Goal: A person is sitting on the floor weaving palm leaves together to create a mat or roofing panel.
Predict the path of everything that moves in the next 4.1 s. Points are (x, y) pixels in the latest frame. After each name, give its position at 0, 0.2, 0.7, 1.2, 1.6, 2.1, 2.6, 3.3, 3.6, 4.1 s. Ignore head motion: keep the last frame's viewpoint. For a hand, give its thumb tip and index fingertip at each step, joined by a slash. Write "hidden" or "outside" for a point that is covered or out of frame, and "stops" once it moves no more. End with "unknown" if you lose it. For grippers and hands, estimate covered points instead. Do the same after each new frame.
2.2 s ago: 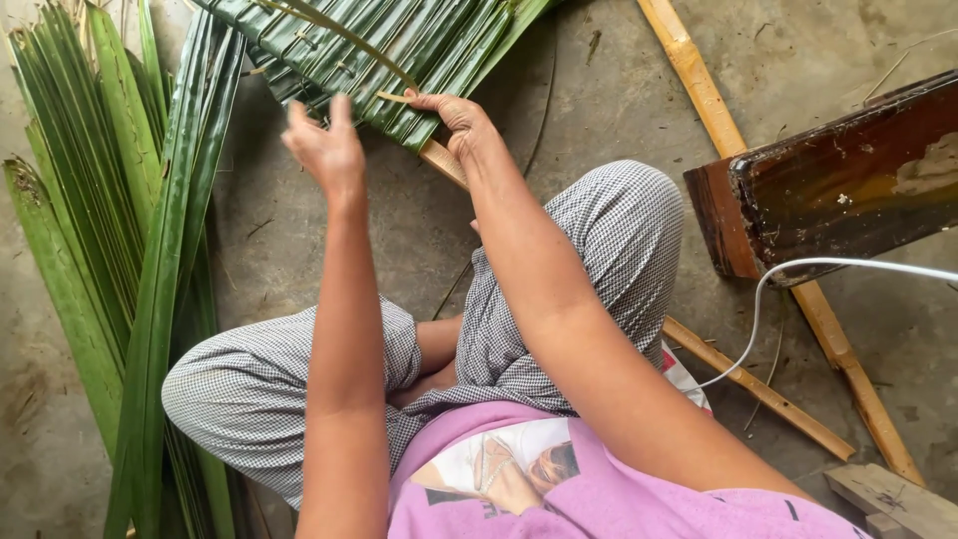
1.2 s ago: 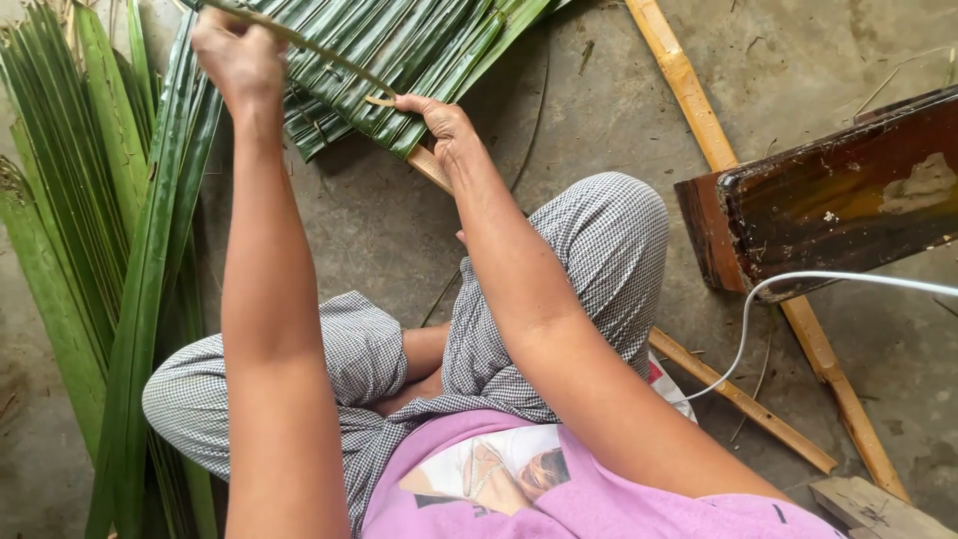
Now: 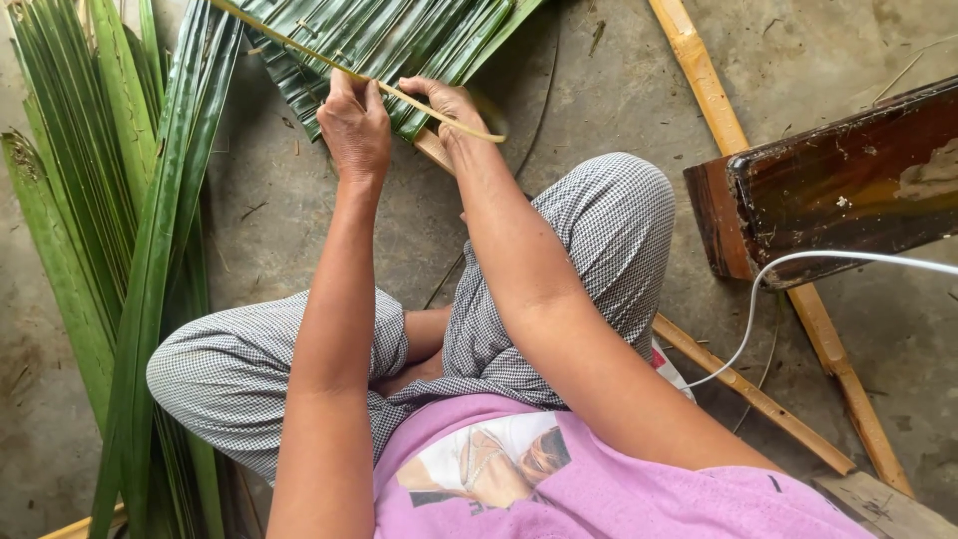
thin bamboo stitching strip: (442, 118) (449, 114) (558, 182) (529, 153) (588, 126) (531, 115) (584, 121) (540, 91) (550, 98) (540, 107)
left hand: (371, 85)/(365, 88) (374, 85)/(368, 90) (384, 94)/(383, 100) (389, 87)/(385, 96) (395, 112)/(395, 93) (402, 141)/(396, 124) (398, 132)/(396, 110) (423, 125)/(412, 107) (417, 126)/(409, 108) (380, 127)/(379, 119)

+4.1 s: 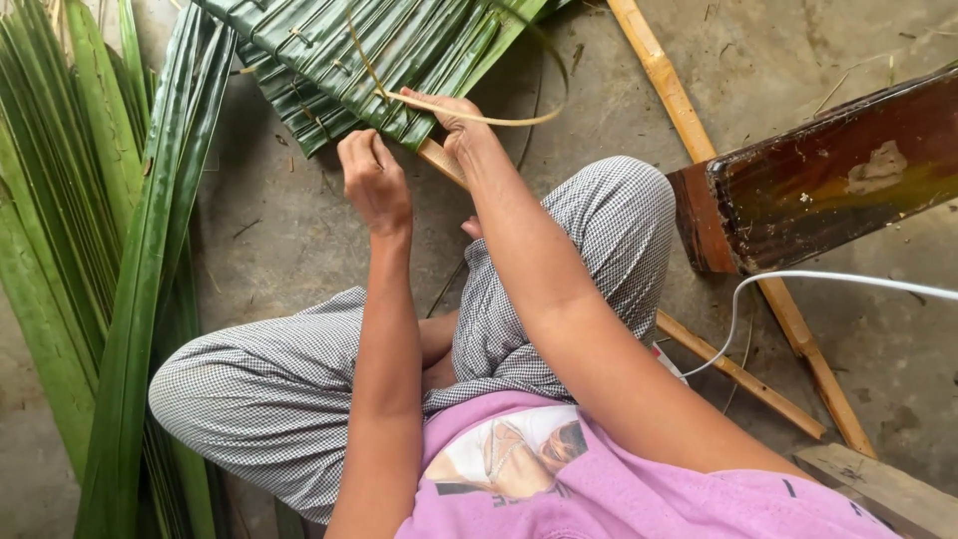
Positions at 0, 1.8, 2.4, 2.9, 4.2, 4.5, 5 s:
thin bamboo stitching strip: (531, 121) hidden (325, 87) (334, 95) (339, 101) (384, 102) (365, 83)
woven palm leaf panel: (389, 51) (393, 62) (390, 49) (388, 54) (380, 53) (380, 57) (371, 61)
right hand: (401, 94)/(406, 98) (407, 116)/(417, 128) (408, 120)/(414, 128) (406, 123)/(411, 128) (400, 116)/(427, 133) (447, 143)/(419, 130) (403, 136)/(412, 134)

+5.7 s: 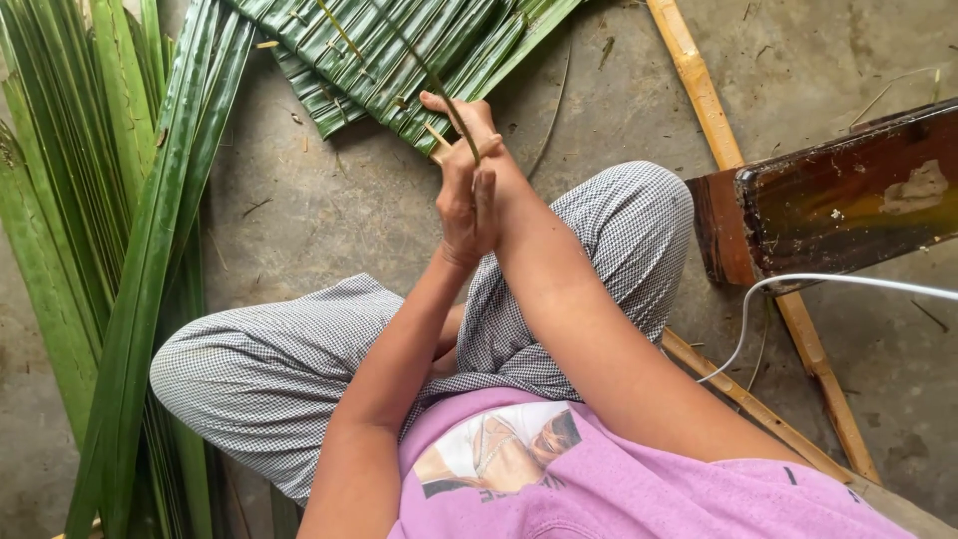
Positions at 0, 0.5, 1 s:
thin bamboo stitching strip: (434, 82) (437, 77) (457, 78)
left hand: (488, 165)/(500, 141) (464, 149)/(483, 148) (474, 152)/(497, 159)

